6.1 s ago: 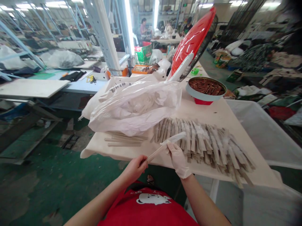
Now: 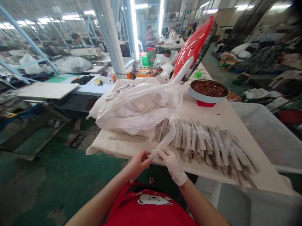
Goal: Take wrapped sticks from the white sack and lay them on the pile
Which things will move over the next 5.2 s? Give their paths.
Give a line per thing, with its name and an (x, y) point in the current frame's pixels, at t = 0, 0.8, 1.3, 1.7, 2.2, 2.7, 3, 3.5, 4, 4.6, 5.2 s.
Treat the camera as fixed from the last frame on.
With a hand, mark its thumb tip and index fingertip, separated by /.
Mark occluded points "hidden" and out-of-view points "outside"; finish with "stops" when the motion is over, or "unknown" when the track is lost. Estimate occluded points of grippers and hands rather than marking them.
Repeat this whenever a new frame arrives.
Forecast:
translucent white wrapper: (167, 139) (166, 142) (159, 119) hidden hidden hidden hidden hidden hidden hidden hidden
beige flat stick: (156, 152) (166, 142) (158, 121) hidden hidden hidden hidden hidden hidden hidden hidden
translucent white wrapper: hidden hidden hidden hidden (138, 118) (150, 133) (151, 144) (164, 145) (178, 157) (159, 140) (160, 137)
left hand: (151, 160)/(151, 159) (158, 150)/(157, 157) unknown
right hand: (159, 149)/(157, 151) (170, 138)/(160, 136) (165, 119)/(164, 117) (137, 101)/(140, 105) (138, 115)/(141, 120) (154, 140)/(154, 142) (151, 160)/(152, 165) (171, 174)/(170, 182) (179, 150)/(171, 155) (159, 137)/(159, 143) (164, 136)/(161, 139)

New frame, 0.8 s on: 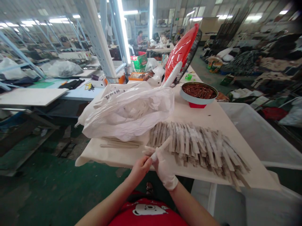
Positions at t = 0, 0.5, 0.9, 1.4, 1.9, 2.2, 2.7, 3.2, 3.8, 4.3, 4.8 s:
translucent white wrapper: (159, 151) (150, 127) hidden hidden hidden hidden hidden hidden hidden hidden hidden
beige flat stick: (159, 151) (150, 128) hidden hidden hidden hidden hidden hidden hidden hidden hidden
translucent white wrapper: hidden hidden hidden (129, 126) (142, 142) (143, 155) (156, 156) (170, 170) (151, 150) (153, 146) (161, 154)
beige flat stick: hidden hidden hidden hidden hidden hidden hidden hidden (118, 147) (120, 146) (129, 164)
right hand: (162, 148)/(152, 145) (157, 127)/(156, 124) (128, 108)/(131, 111) (129, 124)/(132, 128) (145, 150)/(146, 151) (142, 174)/(143, 179) (162, 194)/(161, 205) (171, 162)/(163, 168) (151, 147)/(152, 152) (156, 145)/(153, 149) (154, 153)/(154, 156)

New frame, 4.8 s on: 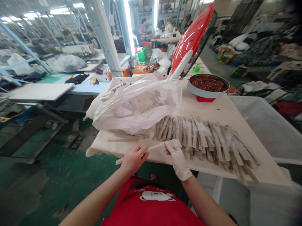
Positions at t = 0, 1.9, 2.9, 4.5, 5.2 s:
translucent white wrapper: hidden hidden (159, 146) (176, 144) (171, 124)
beige flat stick: hidden hidden (120, 140) (168, 149) (170, 126)
left hand: (149, 153)/(149, 147) (151, 133)/(153, 132) (126, 139)/(128, 139) (158, 152)/(157, 155) (169, 129)/(170, 131)
right hand: (165, 143)/(164, 147) (136, 105)/(140, 110) (157, 148)/(158, 152) (172, 140)/(163, 141) (185, 134)/(179, 129)

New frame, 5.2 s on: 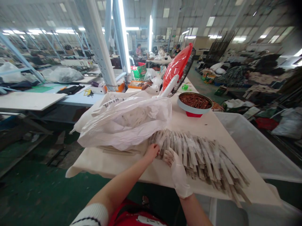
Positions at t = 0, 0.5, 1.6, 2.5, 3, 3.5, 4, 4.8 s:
translucent white wrapper: hidden hidden (142, 143) (157, 152) (151, 152) (157, 155) (176, 147) (173, 151)
bunch of beige flat sticks: (120, 150) (120, 150) (120, 150) (120, 150) (121, 153) (122, 156) (136, 166) (132, 180)
beige flat stick: hidden hidden hidden hidden hidden hidden (150, 164) (147, 183)
left hand: (158, 147)/(160, 149) (142, 152)/(145, 151) (146, 142)/(147, 145) (132, 153)/(134, 154) unknown
right hand: (172, 154)/(168, 149) (137, 122)/(139, 117) (147, 151)/(146, 152) (153, 161)/(151, 162) (145, 159)/(146, 163) (152, 160)/(152, 164) (170, 151)/(169, 156) (169, 156)/(171, 163)

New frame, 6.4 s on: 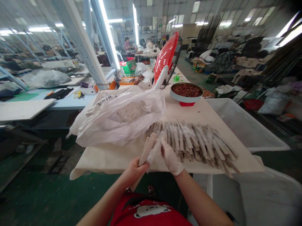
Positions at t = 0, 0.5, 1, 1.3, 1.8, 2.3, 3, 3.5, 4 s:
translucent white wrapper: (156, 148) (161, 133) hidden hidden hidden hidden hidden hidden hidden
bunch of beige flat sticks: (146, 153) (156, 134) (147, 134) (122, 132) (113, 126) (143, 124) (135, 149) (139, 149) (136, 149)
beige flat stick: (155, 151) (161, 135) hidden hidden hidden hidden hidden hidden hidden
translucent white wrapper: hidden hidden hidden hidden (127, 118) (147, 143) (157, 133) stops
left hand: (148, 162)/(147, 164) (159, 141)/(158, 143) (146, 141)/(146, 141) (124, 143)/(125, 145) (120, 135)/(120, 136) (144, 134)/(143, 134) (136, 159)/(135, 161) (140, 161)/(139, 162) (136, 162)/(134, 164)
right hand: (158, 145)/(152, 150) (172, 140)/(167, 141) (157, 122)/(155, 120) (126, 116)/(127, 117) (126, 120)/(128, 125) (143, 147)/(144, 149) (156, 136)/(151, 137) (159, 136)/(156, 141) (157, 138)/(154, 142)

